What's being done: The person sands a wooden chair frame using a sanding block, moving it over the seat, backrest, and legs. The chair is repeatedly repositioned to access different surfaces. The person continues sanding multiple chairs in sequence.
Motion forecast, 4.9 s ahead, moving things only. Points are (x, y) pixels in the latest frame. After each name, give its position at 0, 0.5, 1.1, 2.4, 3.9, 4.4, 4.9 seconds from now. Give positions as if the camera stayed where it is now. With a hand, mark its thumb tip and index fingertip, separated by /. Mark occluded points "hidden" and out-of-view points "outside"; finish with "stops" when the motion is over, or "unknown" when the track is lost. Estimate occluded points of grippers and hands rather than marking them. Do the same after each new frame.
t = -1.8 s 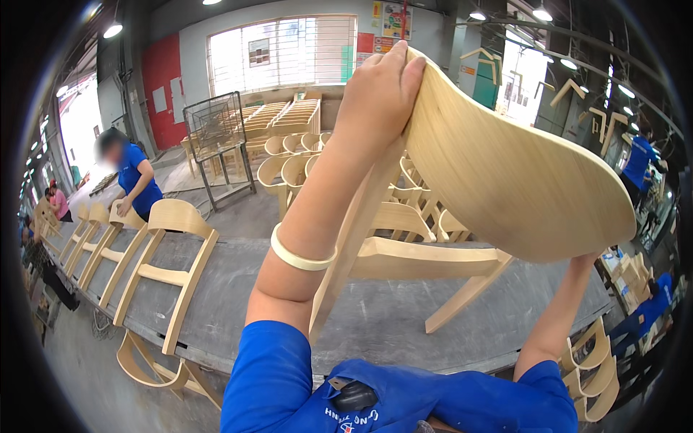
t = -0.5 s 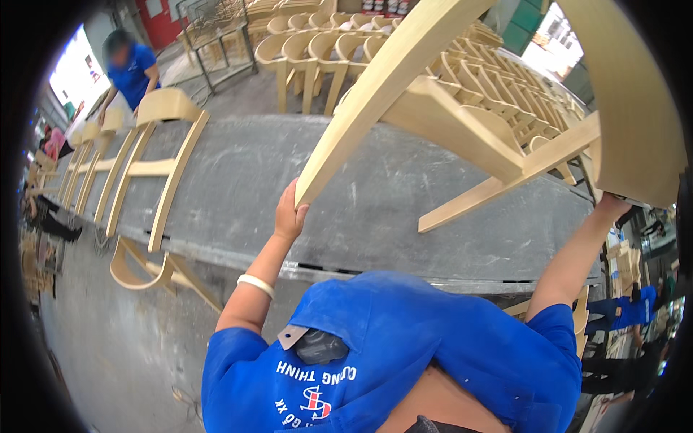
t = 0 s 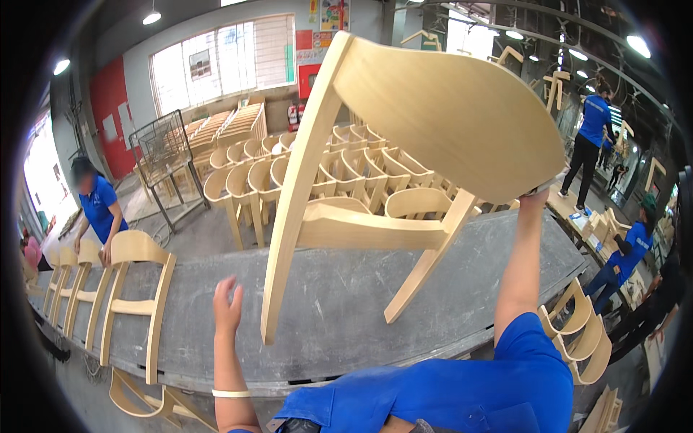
wooden chair frame with curved backrest: (433, 135) (424, 129) (355, 126) (304, 207) (355, 209) (349, 218) (313, 132)
folded gray sandpaper: (537, 189) (563, 165) (544, 99) (439, 218) (457, 206) (451, 207) (462, 225)
left hand: (238, 290)/(235, 279) (294, 157)/(303, 160) (214, 239)/(233, 225) (261, 113)/(259, 125) (410, 138)/(372, 123) (425, 157)/(380, 132) (413, 188)/(389, 148)
right hand: (549, 171)/(539, 156) (573, 169)/(562, 150) (556, 94)/(537, 75) (456, 213)/(445, 207) (479, 208)/(460, 205) (468, 203)/(463, 201) (480, 219)/(470, 216)

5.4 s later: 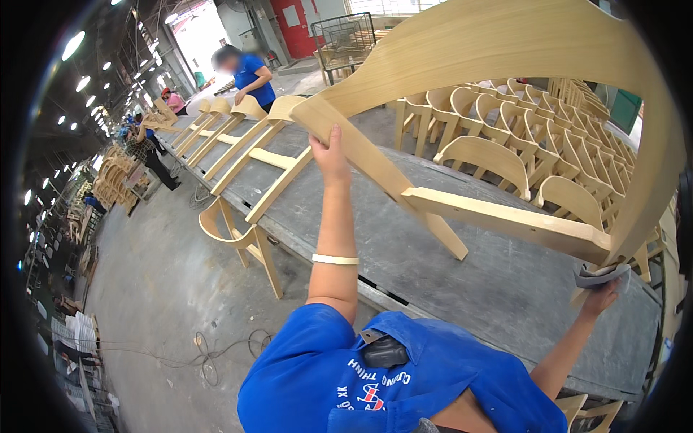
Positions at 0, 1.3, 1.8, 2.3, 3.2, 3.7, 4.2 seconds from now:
wooden chair frame with curved backrest: (498, 65) (554, 110) (536, 111) (566, 126) (544, 108) (555, 111) (564, 108)
folded gray sandpaper: (600, 276) (459, 188) (382, 137) (443, 122) (608, 181) hidden hidden
left hand: (335, 125)/(326, 118) (368, 122)/(361, 108) (368, 151)/(351, 127) (349, 145)/(345, 133) (363, 119)/(356, 110) (368, 116)/(363, 101) (429, 110)/(420, 99)
right hand: (615, 277)/(612, 263) (471, 182)/(466, 165) (380, 136)/(359, 121) (441, 121)/(438, 101) (610, 195)/(610, 206) unknown

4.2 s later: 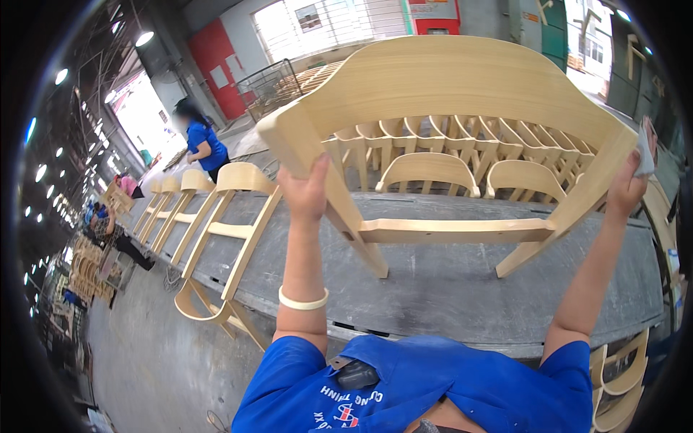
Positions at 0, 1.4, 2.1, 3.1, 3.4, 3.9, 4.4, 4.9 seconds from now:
wooden chair frame with curved backrest: (449, 103) (435, 99) (413, 100) (404, 103) (419, 104) (428, 100) (430, 96) (435, 97)
folded gray sandpaper: (644, 152) (405, 164) (329, 125) (344, 140) (347, 108) (345, 121) (355, 110) (350, 107)
left hand: (323, 158)/(313, 149) (296, 64)/(356, 70) (327, 63)/(360, 77) (322, 62)/(362, 78) (324, 60)/(363, 76) (329, 60)/(369, 77) (333, 57)/(371, 74) (334, 57)/(377, 69)
right hand: (635, 148)/(641, 123) (402, 171)/(396, 129) (317, 135)/(315, 91) (334, 148)/(334, 103) (335, 126)/(336, 80) (333, 137)/(331, 93) (344, 127)/(342, 86) (341, 127)/(332, 88)

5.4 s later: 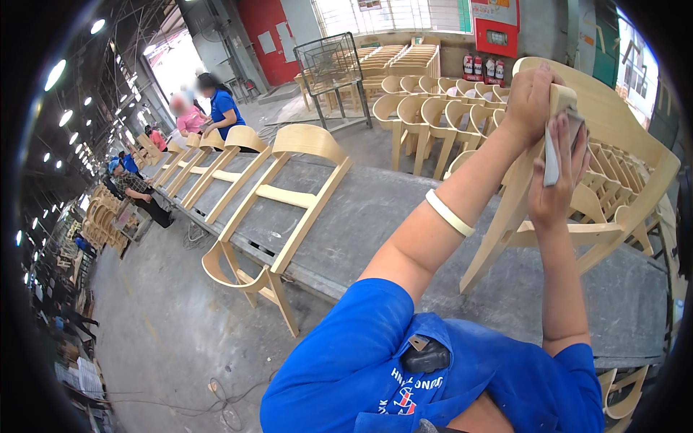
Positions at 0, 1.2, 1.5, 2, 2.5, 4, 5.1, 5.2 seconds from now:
wooden chair frame with curved backrest: (601, 135) (597, 126) (593, 127) (600, 129) (602, 134) (622, 130) (653, 166) (655, 169)
folded gray sandpaper: (557, 149) (568, 205) (568, 204) (571, 207) hidden (561, 201) (552, 172) (546, 182)
left hand: (539, 62)/(552, 97) (565, 74)/(547, 78) (570, 105)/(546, 70) (569, 143)/(535, 86) (561, 154)/(519, 98) (605, 112)/(599, 114) (601, 115)/(597, 122) (604, 115)/(600, 122)
right hand: (538, 147)/(548, 108) (578, 201)/(574, 208) stops

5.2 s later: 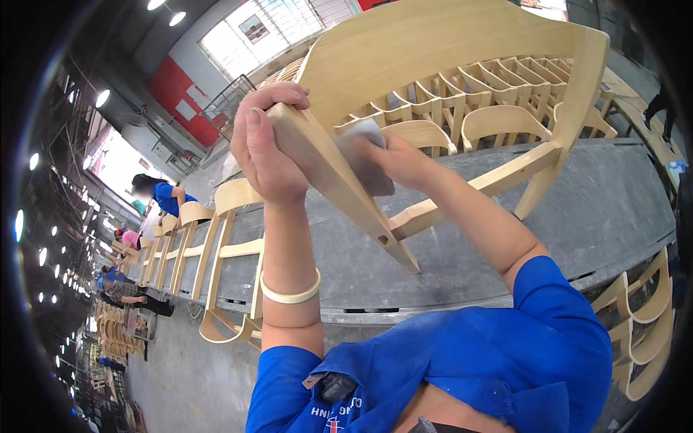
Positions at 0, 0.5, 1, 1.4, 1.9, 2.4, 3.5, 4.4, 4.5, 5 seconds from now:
wooden chair frame with curved backrest: (444, 56) (461, 58) (479, 53) (490, 55) (448, 89) (474, 136) (444, 181) (469, 176) (469, 174) (433, 164)
folded gray sandpaper: (365, 157) (395, 193) (603, 114) (609, 161) (609, 197) (615, 243) (605, 280) (609, 276) (611, 274) (611, 253)
left hand: (248, 113)/(295, 96) (262, 124)/(293, 94) (351, 141)/(295, 104) (330, 133)/(295, 94) (329, 223)/(293, 200) (343, 362)/(311, 281) (296, 392)/(281, 324) (324, 324)/(324, 310) (318, 322)/(318, 308) (328, 329)/(293, 299)
right hand: (354, 151)/(350, 153) (366, 178)/(372, 167) (619, 106)/(613, 99) (620, 154)/(627, 153) (624, 198)/(634, 202) (627, 247)/(630, 245) (618, 294)/(615, 266) (622, 291)/(626, 251) (622, 290)/(624, 250) (622, 266)/(622, 251)

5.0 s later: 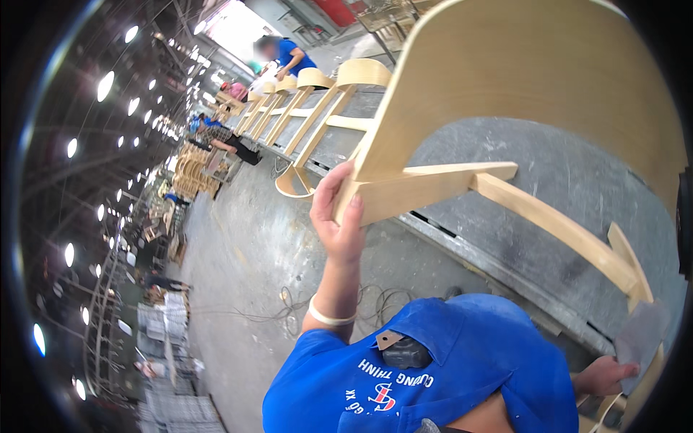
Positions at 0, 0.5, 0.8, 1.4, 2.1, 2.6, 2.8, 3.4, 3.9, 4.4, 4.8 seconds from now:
wooden chair frame with curved backrest: (531, 97) (532, 55) (565, 53) (620, 66) (612, 62) (614, 69) (617, 68) (615, 69) (625, 78) (630, 85) (631, 84)
folded gray sandpaper: (641, 341) (624, 245) (548, 119) (449, 74) (445, 57) (421, 70) (436, 59) (446, 61) (443, 86) (463, 82) (459, 114)
left hand: (364, 190)/(348, 152) (398, 135)/(387, 95) (392, 141)/(363, 92) (383, 146)/(334, 90) (367, 135)/(334, 84) (365, 132)/(335, 82) (368, 134)/(337, 83) (372, 134)/(340, 83) (369, 152)/(337, 97) (372, 158)/(338, 100) (376, 163)/(337, 103)

